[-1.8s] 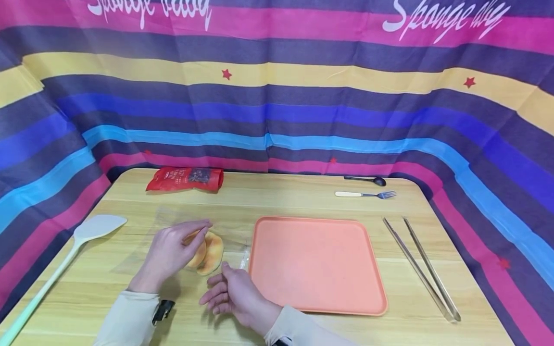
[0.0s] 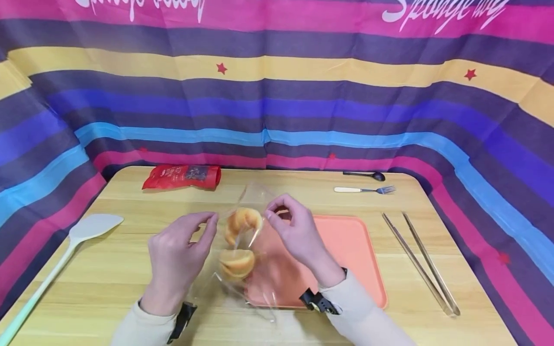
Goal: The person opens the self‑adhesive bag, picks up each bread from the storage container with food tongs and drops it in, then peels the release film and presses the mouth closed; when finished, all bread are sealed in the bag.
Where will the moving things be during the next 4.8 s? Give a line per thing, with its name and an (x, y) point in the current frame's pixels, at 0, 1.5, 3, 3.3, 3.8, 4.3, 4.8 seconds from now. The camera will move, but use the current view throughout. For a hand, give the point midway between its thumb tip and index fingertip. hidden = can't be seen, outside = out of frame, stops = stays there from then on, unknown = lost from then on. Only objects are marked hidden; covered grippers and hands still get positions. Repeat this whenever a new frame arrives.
clear plastic bag with bread: (240, 247) (287, 235) (297, 232) (301, 235) (297, 239) (298, 237) (287, 250)
thin translucent release film strip: hidden (284, 182) hidden hidden (295, 188) (309, 179) (312, 178)
left hand: (210, 218) (253, 225) (256, 215) (258, 217) (257, 216) (262, 208) (264, 211)
right hand: (263, 214) (316, 207) (359, 205) (366, 207) (354, 209) (357, 197) (270, 219)

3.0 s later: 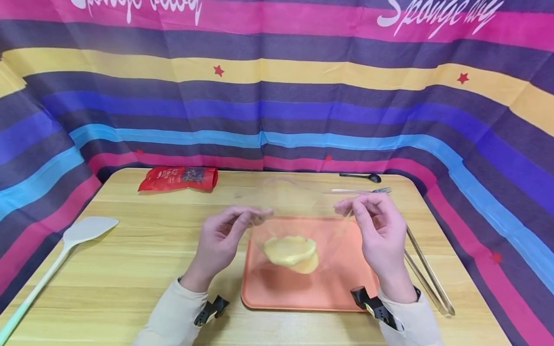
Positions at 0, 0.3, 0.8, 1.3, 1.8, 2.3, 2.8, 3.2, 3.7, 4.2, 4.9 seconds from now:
clear plastic bag with bread: (294, 234) (299, 236) (294, 240) (295, 238) (285, 251) (282, 256) (283, 258) (283, 258) (286, 244) (287, 238) (287, 233)
thin translucent release film strip: hidden hidden (292, 190) (306, 181) (309, 179) (313, 181) (314, 184) (311, 186) (293, 187) (312, 187) (351, 178)
right hand: (355, 206) (362, 208) (350, 210) (353, 198) (268, 220) (252, 207) (251, 208) (258, 209) (289, 189) (329, 180) (390, 166)

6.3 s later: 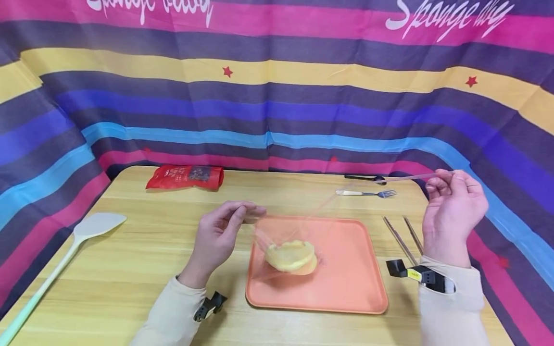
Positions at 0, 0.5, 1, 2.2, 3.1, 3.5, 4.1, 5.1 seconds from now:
thin translucent release film strip: (398, 179) (401, 175) (405, 203) (366, 199) hidden hidden hidden hidden
right hand: (459, 171) (473, 178) (430, 183) (369, 201) (357, 190) (333, 185) (326, 206) (345, 215)

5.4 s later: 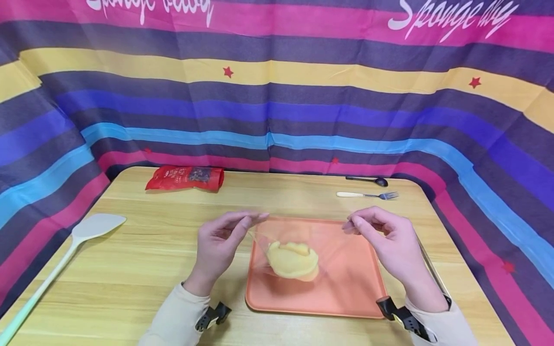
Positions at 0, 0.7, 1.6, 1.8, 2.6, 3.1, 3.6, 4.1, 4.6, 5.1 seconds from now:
right hand: (354, 222) (358, 225) (362, 222) (360, 224) (360, 228) (361, 232) (359, 229) (362, 220) (360, 227) (307, 223)

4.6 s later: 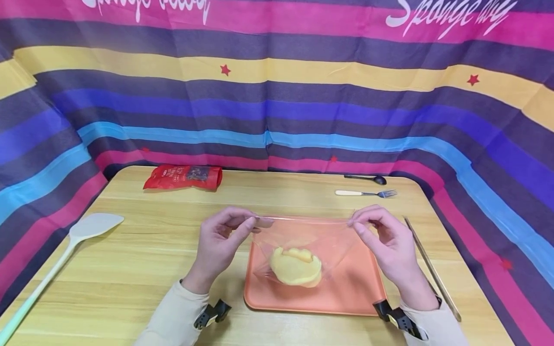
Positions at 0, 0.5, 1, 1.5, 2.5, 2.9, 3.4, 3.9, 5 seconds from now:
clear plastic bag with bread: (299, 250) (295, 251) (288, 259) (291, 251) (295, 249) (295, 249) (293, 249) (292, 251) (197, 264)
left hand: (253, 223) (256, 226) (257, 229) (250, 226) (247, 222) (248, 220) (253, 226) (245, 223) (154, 211)
right hand: (357, 226) (304, 222) (262, 225) (290, 217) (347, 215) (347, 215) (348, 222) (348, 223) (233, 219)

